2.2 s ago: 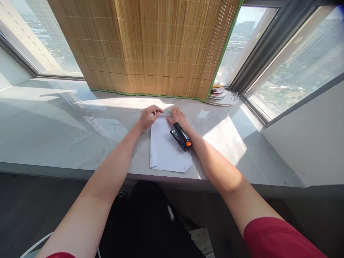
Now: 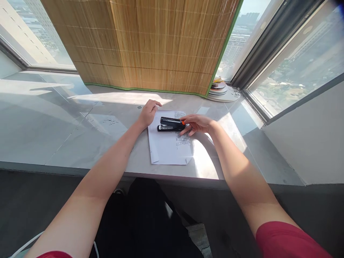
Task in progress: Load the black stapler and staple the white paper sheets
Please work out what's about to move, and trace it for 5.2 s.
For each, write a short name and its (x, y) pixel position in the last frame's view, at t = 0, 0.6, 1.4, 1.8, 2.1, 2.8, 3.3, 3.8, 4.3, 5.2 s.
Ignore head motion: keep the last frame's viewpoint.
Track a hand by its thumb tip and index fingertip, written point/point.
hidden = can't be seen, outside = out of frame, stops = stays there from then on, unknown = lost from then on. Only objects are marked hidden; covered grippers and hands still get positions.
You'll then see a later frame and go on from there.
black stapler: (171, 125) (171, 125) (176, 110) (175, 112) (174, 111) (174, 118) (172, 127) stops
small strip of staples: (140, 105) (140, 105) (140, 105) (140, 105) (140, 105) (140, 105) (140, 105) (140, 105) (143, 104) (150, 100)
small strip of staples: hidden hidden hidden hidden (158, 111) (157, 105) (163, 111) (164, 111) (194, 110) (195, 110)
left hand: (155, 107)/(162, 108) (150, 105)/(153, 107) (154, 106)/(161, 107) (158, 110)/(164, 110) (158, 110)/(162, 111) (156, 106)/(157, 105) (165, 110)/(165, 108) (166, 110)/(164, 108) (141, 112)/(144, 108) (152, 103)/(152, 101)
right hand: (182, 124)/(176, 121) (182, 115)/(178, 114) (179, 113)/(171, 109) (180, 114)/(168, 110) (179, 114)/(168, 110) (171, 120)/(174, 118) (170, 120)/(167, 116) (170, 119)/(163, 114) (198, 113)/(195, 110) (198, 113)/(194, 112)

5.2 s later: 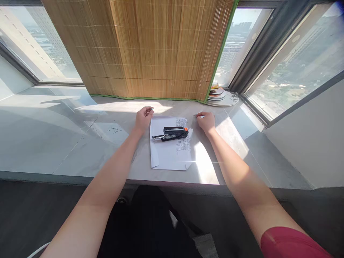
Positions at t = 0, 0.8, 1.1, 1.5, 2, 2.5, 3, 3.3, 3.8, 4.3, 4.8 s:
black stapler: (174, 133) (178, 121) (178, 122) (178, 122) (178, 121) (177, 123) (178, 122) (178, 123) (178, 124) (181, 124) (179, 127)
small strip of staples: (152, 108) (151, 110) (155, 111) (163, 117) (158, 121) hidden hidden hidden hidden hidden hidden
left hand: (154, 111)/(154, 109) (150, 109)/(151, 107) (156, 110)/(157, 109) (163, 119)/(168, 116) (167, 124)/(168, 116) (169, 125)/(168, 123) (168, 120)/(166, 118) (167, 120)/(165, 116) (169, 127)/(169, 125) (167, 129)/(167, 126) (168, 133)/(172, 121)
right hand: (199, 118)/(195, 117) (176, 124)/(176, 119) (177, 124)/(176, 119) (176, 124)/(176, 120) (176, 124)/(175, 120) (176, 126)/(174, 120) (176, 125)/(175, 120) (176, 126)/(175, 121) (177, 126)/(175, 121) (179, 126)/(177, 120) (177, 129)/(175, 123)

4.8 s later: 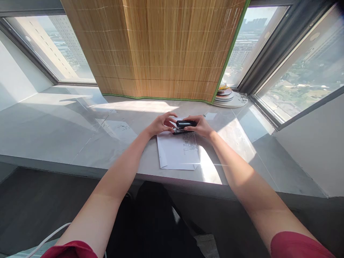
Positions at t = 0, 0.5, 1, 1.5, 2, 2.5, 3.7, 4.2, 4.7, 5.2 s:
black stapler: (185, 127) (182, 128) (216, 144) (209, 145) (210, 145) (202, 146) (195, 141) (193, 142) (205, 135) (166, 125)
white paper sheets: (178, 145) (178, 145) (173, 142) (174, 141) (175, 141) (173, 140) stops
left hand: (173, 132)/(178, 121) (174, 132)/(177, 125) (179, 134)/(184, 133) (188, 146)/(196, 144) (192, 158)/(200, 148) (191, 156)/(201, 140) (187, 151)/(196, 137) (187, 152)/(195, 137) (162, 106)/(164, 119) (142, 103)/(142, 117)
right hand: (183, 129)/(180, 122) (180, 130)/(178, 125) (214, 145)/(212, 139) (206, 148)/(204, 141) (204, 147)/(201, 142) (198, 150)/(193, 141) (196, 142)/(185, 138) (195, 145)/(183, 140) (205, 137)/(206, 133) (166, 127)/(165, 125)

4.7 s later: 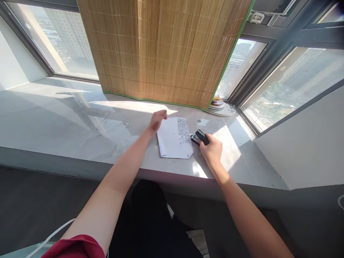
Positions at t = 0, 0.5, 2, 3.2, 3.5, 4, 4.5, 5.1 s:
black stapler: (200, 138) (166, 126) (175, 137) (175, 137) (163, 132) (172, 127) stops
left hand: (167, 109)/(167, 120) (147, 104)/(146, 117) (127, 101)/(129, 115) (161, 117)/(158, 124) (161, 121)/(157, 125) (159, 118)/(158, 125) (157, 113)/(159, 120) (154, 108)/(160, 116)
right hand: (201, 139)/(202, 136) (167, 128)/(166, 127) (175, 124)/(177, 118) (170, 118)/(171, 113) (160, 139)/(162, 132) (174, 128)/(171, 122) (184, 125)/(179, 118) (181, 127)/(175, 118)

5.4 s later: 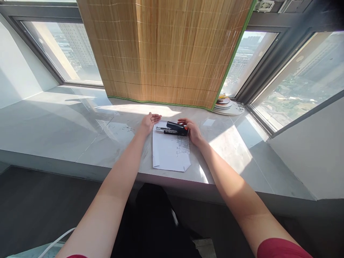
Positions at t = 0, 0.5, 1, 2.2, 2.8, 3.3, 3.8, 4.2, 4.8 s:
black stapler: (176, 129) (179, 121) (176, 122) (174, 133) (175, 133) (175, 133) (175, 133) (175, 133) (181, 125)
small strip of staples: hidden hidden hidden hidden hidden hidden (151, 119) (151, 115) (159, 114)
left hand: (150, 110)/(158, 115) (157, 111)/(163, 115) (161, 119)/(167, 118) (173, 119)/(169, 117) (175, 122)/(170, 120) (150, 119)/(153, 116) (150, 121)/(153, 120) (154, 116)/(154, 117) (161, 113)/(160, 114)
right hand: (184, 125)/(176, 121) (180, 124)/(177, 119) (180, 124)/(172, 124) (174, 130)/(172, 126) (174, 127)/(170, 124) (198, 126)/(195, 121) (199, 127)/(197, 123) (194, 120)/(191, 119) (179, 128)/(180, 121)

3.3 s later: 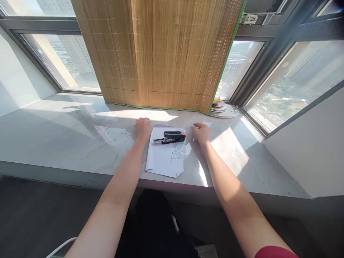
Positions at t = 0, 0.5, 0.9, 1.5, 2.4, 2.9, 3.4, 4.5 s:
black stapler: (173, 137) (173, 137) (173, 137) (178, 129) (178, 130) (178, 130) (177, 130) (183, 129)
small strip of staples: hidden (150, 124) (149, 120) (157, 119) (164, 124) (161, 128) hidden hidden
left hand: (149, 124)/(151, 121) (149, 126)/(151, 125) (152, 121)/(152, 122) (159, 118)/(158, 119) (167, 125)/(166, 123) (168, 130)/(167, 127) stops
right hand: (195, 129)/(193, 124) (196, 130)/(194, 127) (191, 124)/(188, 123) (177, 132)/(177, 126) (177, 133)/(177, 127) (177, 133)/(177, 127) (177, 133)/(177, 127) (182, 131)/(182, 125)

